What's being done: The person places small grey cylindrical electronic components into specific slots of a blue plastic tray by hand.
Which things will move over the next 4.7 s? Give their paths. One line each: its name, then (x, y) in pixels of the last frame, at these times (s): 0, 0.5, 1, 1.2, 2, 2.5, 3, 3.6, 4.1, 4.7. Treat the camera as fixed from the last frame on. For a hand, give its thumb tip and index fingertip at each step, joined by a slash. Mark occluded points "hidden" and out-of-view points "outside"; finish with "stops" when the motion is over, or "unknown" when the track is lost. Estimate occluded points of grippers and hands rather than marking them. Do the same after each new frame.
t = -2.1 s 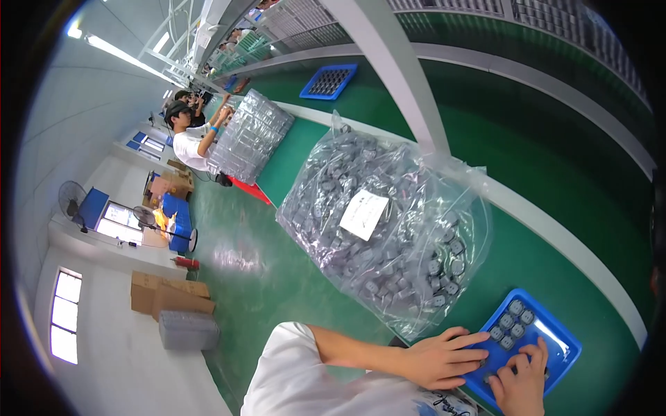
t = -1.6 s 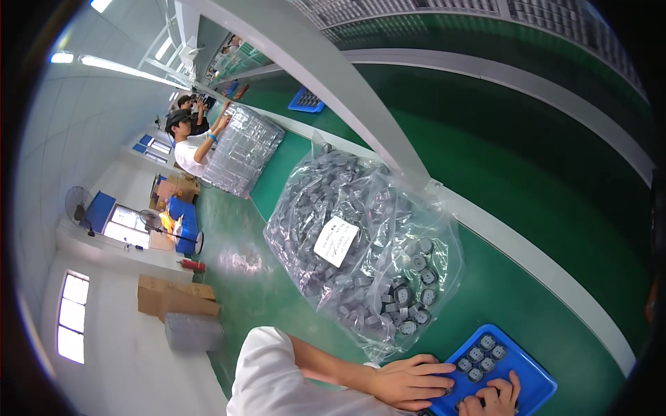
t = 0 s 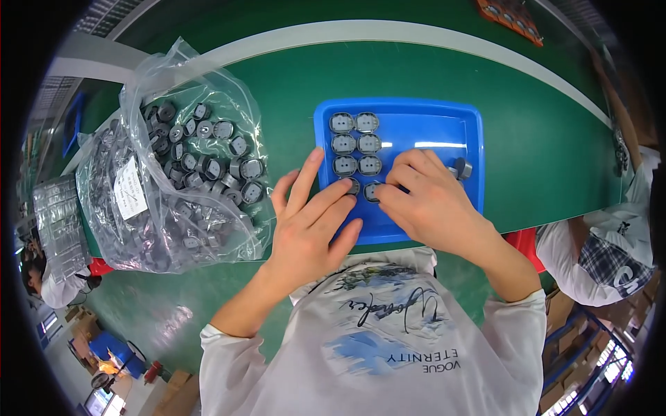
grey cylindrical component: hidden hidden hidden hidden (499, 135) (466, 137) (433, 141) (423, 126) (416, 122) (414, 122)
grey cylindrical component: hidden hidden hidden hidden (497, 112) hidden hidden hidden hidden (480, 116)
left hand: (349, 223)/(350, 202) (355, 228)/(352, 205) (359, 209)/(363, 190) (362, 201)/(370, 179) (396, 195)/(408, 174) (390, 133)/(397, 96) (382, 123)/(382, 87) (375, 137)/(378, 92) (356, 209)/(365, 148) (384, 201)/(394, 180)
right hand: (390, 206)/(385, 196) (387, 205)/(382, 191) (455, 174)/(456, 155) (440, 177)/(444, 164) (497, 105)/(482, 93) (420, 147)/(419, 133) (428, 148)/(433, 137) (424, 144)/(432, 129) (418, 142)/(418, 120) (475, 124)/(465, 97)

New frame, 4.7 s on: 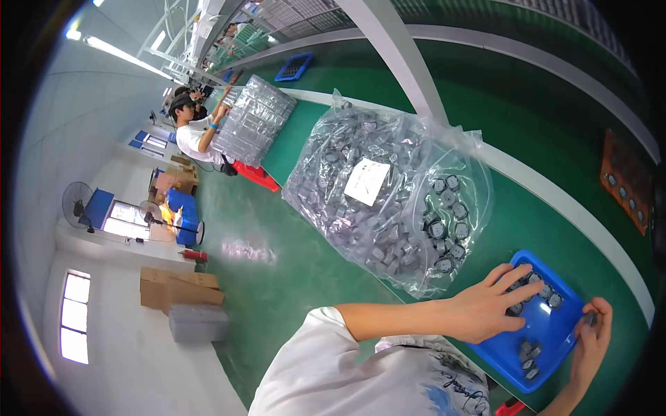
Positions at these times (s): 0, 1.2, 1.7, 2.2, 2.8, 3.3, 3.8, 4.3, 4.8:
grey cylindrical component: (590, 318) (558, 322) (559, 313) (561, 306) (562, 308) (567, 302) stops
grey cylindrical component: hidden hidden hidden hidden hidden hidden (560, 338) (605, 293) (612, 286)
grey cylindrical component: hidden hidden hidden hidden hidden hidden (522, 329) (524, 321) (519, 304)
left hand: (499, 330)/(516, 322) (480, 289)/(488, 259) (482, 288)/(491, 267) (482, 292)/(492, 269) (483, 296)/(492, 274) (500, 332)/(522, 323) (510, 334)/(523, 327) (512, 327)/(518, 324) (512, 311)/(518, 308)
right hand: (584, 322)/(594, 298) (548, 325)/(565, 317) (550, 324)/(564, 316) (555, 320)/(569, 312) (549, 324)/(563, 311) (526, 365)/(536, 345) (551, 348)/(566, 332) (604, 297)/(607, 283) (609, 288)/(618, 275)

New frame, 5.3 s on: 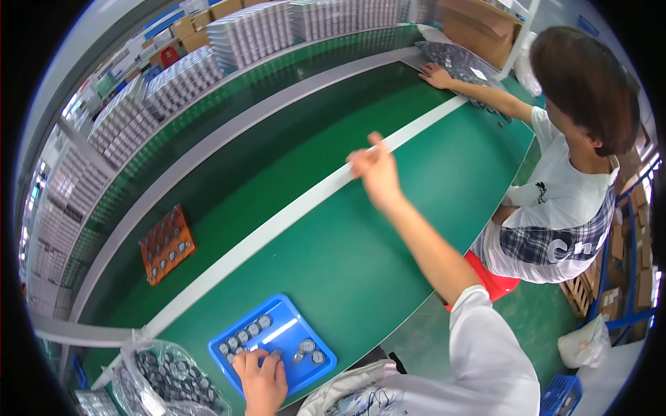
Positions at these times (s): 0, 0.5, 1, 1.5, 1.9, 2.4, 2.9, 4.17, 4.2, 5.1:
grey cylindrical component: (299, 270) (293, 296) (287, 323) (285, 320) (281, 324) stops
grey cylindrical component: (276, 355) (283, 354) (291, 353) (294, 352) (294, 353) hidden hidden (270, 347) stops
grey cylindrical component: hidden hidden (320, 353) (320, 353) (320, 353) hidden hidden (291, 352) (290, 353) (271, 347)
left hand: (282, 366)/(279, 358) (290, 367)/(291, 359) (290, 368)/(290, 360) (291, 367)/(291, 356) (292, 365)/(291, 358) (299, 355)/(296, 354) (310, 352)/(306, 349) (271, 358)/(267, 355) stops
right hand: (354, 155)/(374, 133) (246, 363)/(232, 355) (308, 321)/(301, 318) (308, 316)/(301, 312) (411, 165)/(416, 141) (188, 237)/(149, 185) (294, 365)/(270, 352) (300, 347)/(294, 340) (299, 347)/(293, 340) (288, 347)/(285, 344)

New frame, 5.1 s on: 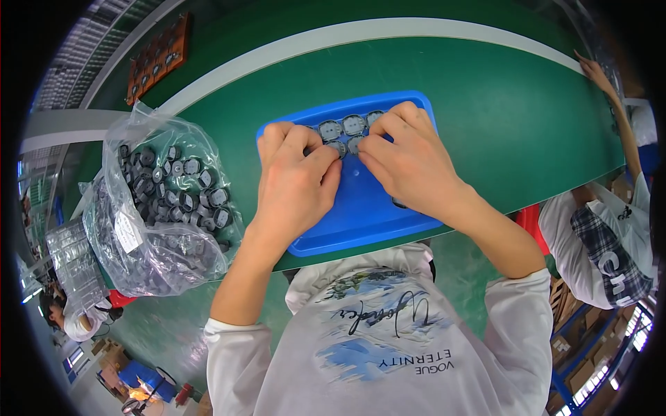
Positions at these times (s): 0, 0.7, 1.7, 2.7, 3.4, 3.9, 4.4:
grey cylindrical component: hidden hidden (366, 175) (378, 177) (380, 177) (382, 177) (395, 168)
grey cylindrical component: (399, 203) (399, 203) (399, 203) (399, 203) (399, 203) (405, 182) (411, 161)
left hand: (333, 165)/(334, 157) (340, 206)/(341, 189) (348, 188)/(350, 173) (365, 195)/(371, 183) (364, 198)/(374, 185) (379, 206)/(384, 179) (381, 194)/(390, 170)
right hand: (369, 157)/(370, 152) (381, 189)/(390, 179) (398, 157)/(402, 153) unknown

